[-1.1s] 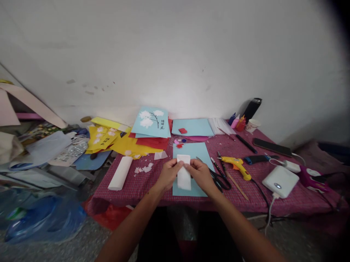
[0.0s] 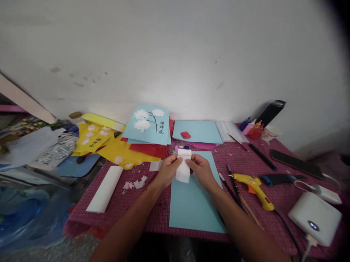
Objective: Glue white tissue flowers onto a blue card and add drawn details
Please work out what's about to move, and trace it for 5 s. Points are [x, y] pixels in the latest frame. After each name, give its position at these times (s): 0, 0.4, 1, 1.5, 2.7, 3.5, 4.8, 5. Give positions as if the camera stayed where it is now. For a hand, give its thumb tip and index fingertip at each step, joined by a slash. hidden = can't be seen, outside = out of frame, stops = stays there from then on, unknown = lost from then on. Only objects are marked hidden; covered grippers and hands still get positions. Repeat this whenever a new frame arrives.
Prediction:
white tissue strip: [183, 166] [186, 166] [183, 170] [186, 168] [191, 165] [187, 171] [184, 171] [184, 171]
left hand: [184, 159]/[185, 157] [187, 162]/[187, 161] [184, 159]/[186, 159] [186, 161]/[186, 163] [193, 171]/[193, 167] [190, 164]/[191, 166] [183, 157]/[187, 162] [185, 160]/[186, 163]
right hand: [186, 160]/[186, 161] [189, 159]/[188, 157] [189, 162]/[186, 161] [190, 158]/[189, 161] [198, 154]/[195, 156] [193, 159]/[190, 155] [194, 162]/[185, 160] [194, 162]/[185, 160]

